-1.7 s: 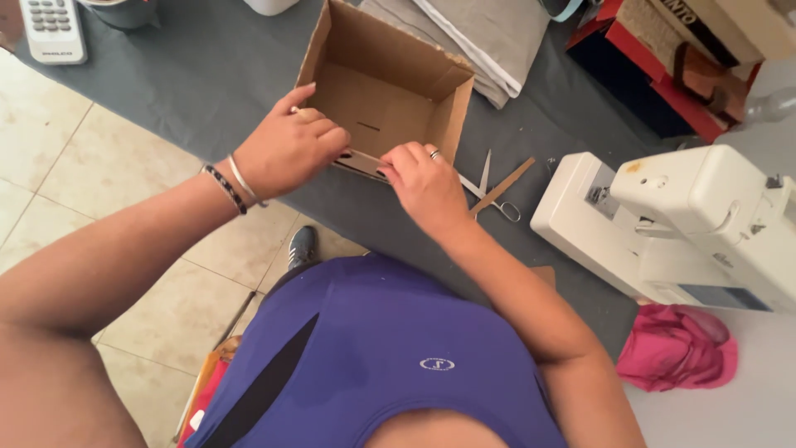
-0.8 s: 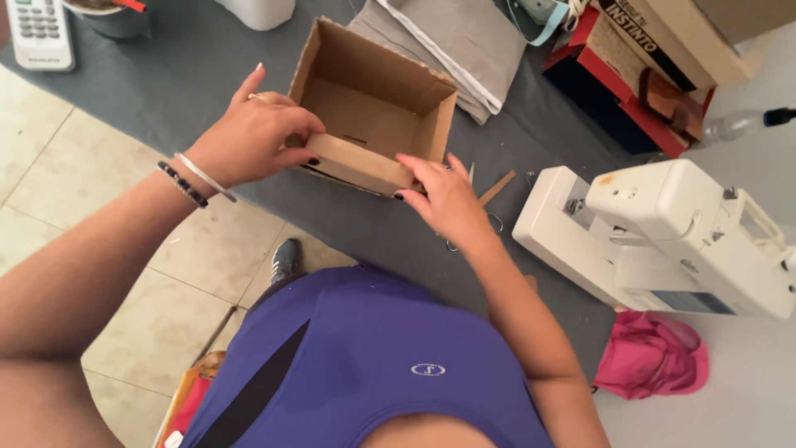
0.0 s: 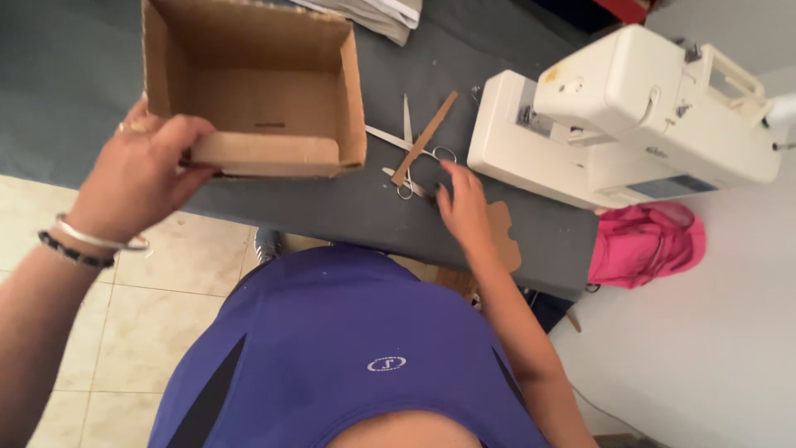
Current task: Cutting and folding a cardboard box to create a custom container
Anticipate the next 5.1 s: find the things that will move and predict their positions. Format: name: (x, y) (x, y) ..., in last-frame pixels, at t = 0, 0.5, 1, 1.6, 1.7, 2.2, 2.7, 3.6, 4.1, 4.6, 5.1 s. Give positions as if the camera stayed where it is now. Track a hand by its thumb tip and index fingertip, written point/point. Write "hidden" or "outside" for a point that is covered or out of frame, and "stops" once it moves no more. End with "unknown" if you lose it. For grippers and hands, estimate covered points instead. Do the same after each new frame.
open brown cardboard box: (255, 87) (277, 112) (270, 115) (261, 115) (259, 114) (262, 119) (262, 118) (259, 110) (265, 113) stops
metal scissors: (408, 147) (408, 145) (472, 185) (374, 188) (372, 185) (374, 185) (377, 186) (357, 189) (342, 199) (326, 196) (321, 201)
left hand: (210, 174)/(205, 137) (242, 196)/(223, 155) (241, 198)/(225, 165) (263, 172)/(266, 172) (264, 171)/(265, 172) (262, 167)/(263, 168) (261, 166)/(262, 169) (260, 166)/(265, 170) (261, 168)/(266, 174) (212, 198)/(206, 177) (219, 194)/(206, 191)
right hand: (445, 187)/(442, 163) (419, 188)/(427, 161) (477, 245)/(496, 201) (403, 227)/(408, 178) (402, 225)/(407, 174) (397, 218)/(410, 177) (400, 207)/(414, 180) (381, 215)/(395, 181) (368, 240)/(382, 193) (357, 233)/(372, 189) (354, 235)/(369, 195)

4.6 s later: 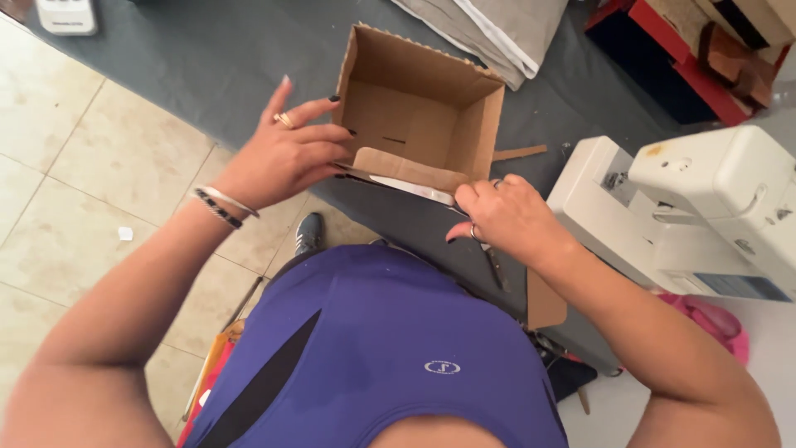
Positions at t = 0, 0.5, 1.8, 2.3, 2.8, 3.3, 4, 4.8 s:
open brown cardboard box: (417, 112) (412, 116) (417, 147) (421, 143) (433, 144) (416, 130) (424, 133) (431, 128)
metal scissors: (442, 198) (436, 201) (423, 229) (427, 228) (436, 229) (521, 158) (529, 158) (522, 214)
rounded cardboard flap piece: (410, 171) (410, 171) (410, 171) (410, 171) hidden hidden hidden (572, 150)
left hand: (344, 172)/(346, 154) (347, 171)/(336, 165) (355, 197)/(347, 194) (359, 195)/(351, 191) (368, 196)/(361, 191) (374, 190)/(355, 180) (379, 193)/(385, 187) (553, 196)/(587, 139)
right hand: (449, 239)/(474, 204) (448, 241)/(471, 209) (428, 283)/(459, 249) (430, 279)/(458, 247) (445, 282)/(472, 250) (477, 200)/(501, 171) (488, 191)/(496, 169) (490, 227)/(499, 221)

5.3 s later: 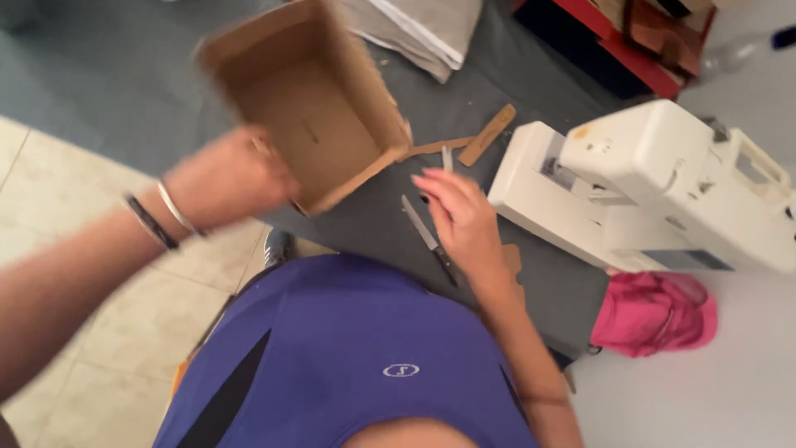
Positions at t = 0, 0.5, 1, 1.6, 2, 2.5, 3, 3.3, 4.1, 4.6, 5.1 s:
open brown cardboard box: (305, 106) (264, 81) (230, 73) (240, 71) (246, 73) (262, 76) (259, 79) (267, 80) (302, 88) (300, 87) (307, 91)
serrated cardboard strip: hidden hidden hidden hidden hidden (284, 196) (294, 180) (299, 204) (312, 185) (309, 190) (318, 214)
left hand: (276, 180)/(278, 192) (263, 197)/(236, 162) (268, 185)/(244, 173) (257, 177)/(243, 168) (267, 180)/(250, 170) (282, 183)/(272, 173) (290, 170)/(275, 176) (295, 179)/(289, 176) (299, 178)/(292, 182) (309, 181)/(292, 185) (310, 178)/(296, 183)
right hand: (428, 196)/(415, 178) (284, 181)/(289, 160) (240, 181)/(249, 179) (227, 176)/(240, 175) (236, 183)/(237, 171) (257, 195)/(281, 192) (279, 176)/(286, 173) (275, 193)/(294, 190) (321, 189)/(321, 174) (325, 188)/(322, 172) (340, 193)/(346, 188)

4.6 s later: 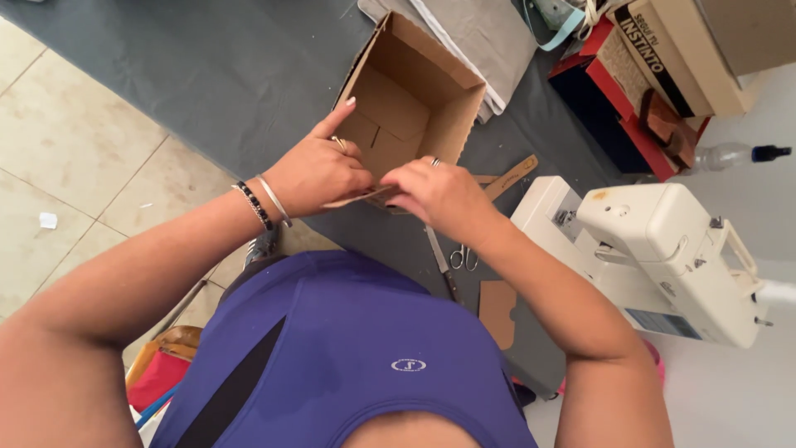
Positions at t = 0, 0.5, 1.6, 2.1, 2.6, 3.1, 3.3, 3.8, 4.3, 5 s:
open brown cardboard box: (405, 108) (407, 112) (415, 123) (418, 125) (424, 146) (419, 138) (418, 138) (418, 136) (417, 139) (383, 210)
metal scissors: (464, 249) (464, 249) (464, 249) (464, 249) (464, 249) (464, 249) (464, 249) (464, 249) (464, 249) (490, 263)
serrated cardboard strip: (361, 197) (362, 219) (386, 257) (494, 153) stops
left hand: (375, 189)/(356, 190) (374, 187)/(357, 188) (376, 183)/(360, 182) (390, 206)/(390, 194) (345, 185)/(361, 182) (366, 190)/(352, 193) (364, 189)/(359, 188) (376, 182)/(369, 185) (347, 197)/(348, 169) (314, 182)/(312, 163)
right hand: (391, 200)/(392, 185) (402, 207)/(409, 203) (425, 221)/(420, 220) (476, 225)/(490, 204) (392, 203)/(393, 189) (379, 199)/(381, 195) (383, 200)/(382, 195) (445, 295)/(458, 272) (465, 284)/(470, 272) (482, 306)/(488, 288)

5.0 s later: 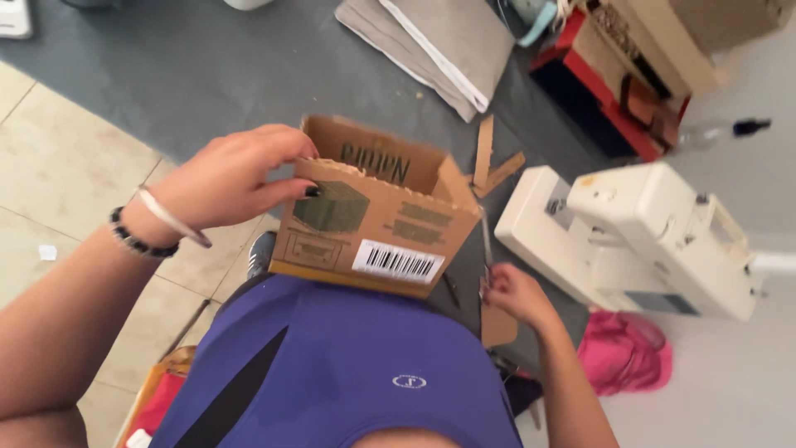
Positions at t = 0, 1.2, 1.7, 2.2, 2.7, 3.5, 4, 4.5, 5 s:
open brown cardboard box: (377, 209) (337, 213) (338, 208) (339, 211) (342, 210) (360, 221) (345, 215) (344, 207) (345, 206)
metal scissors: (488, 255) (324, 184) (337, 186) (321, 180) (332, 180) (416, 188) (355, 192) (364, 189) (339, 170)
left hand: (307, 187)/(304, 169) (308, 223)/(296, 175) (304, 222)/(292, 169) (308, 229)/(296, 169) (309, 231)/(296, 171) (306, 240)/(293, 177) (313, 227)/(301, 165) stops
right hand: (484, 298)/(488, 280) (422, 271)/(429, 213) (417, 255)/(435, 213) (414, 271)/(427, 213) (408, 248)/(430, 212) (425, 262)/(434, 217) (426, 269)/(431, 210) (426, 256)/(446, 214) (415, 268)/(424, 205)

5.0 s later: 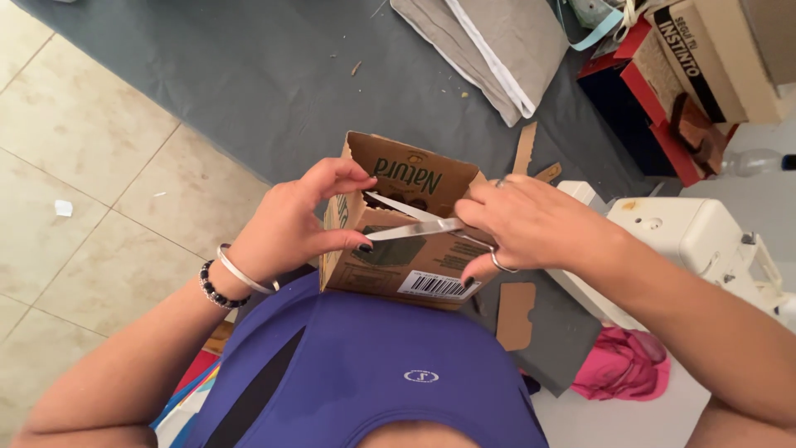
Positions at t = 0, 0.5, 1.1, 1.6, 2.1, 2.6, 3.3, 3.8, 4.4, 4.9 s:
open brown cardboard box: (405, 224) (409, 223) (413, 222) (412, 222) (411, 221) (412, 222) (428, 219) (421, 119) (394, 80) (383, 95)
metal scissors: (448, 224) (443, 224) (472, 234) (475, 237) (448, 228) (446, 226) (529, 212) (566, 264) (513, 279) (505, 267)
left hand: (369, 248)/(362, 179) (367, 248)/(363, 182) (367, 249)/(363, 184) (367, 247)/(364, 180) (367, 248)/(364, 180) (370, 248)/(364, 181) (370, 242)/(380, 198) (332, 161)/(334, 159) (417, 159)/(398, 129) (369, 179)/(362, 167)
right hand: (464, 290)/(478, 226) (455, 266)/(482, 231) (491, 297)/(515, 243) (482, 275)/(512, 245) (468, 284)/(490, 232) (464, 273)/(488, 232) (493, 264)/(512, 202) (517, 268)/(533, 262) (479, 302)/(490, 295) (472, 291)/(484, 284)

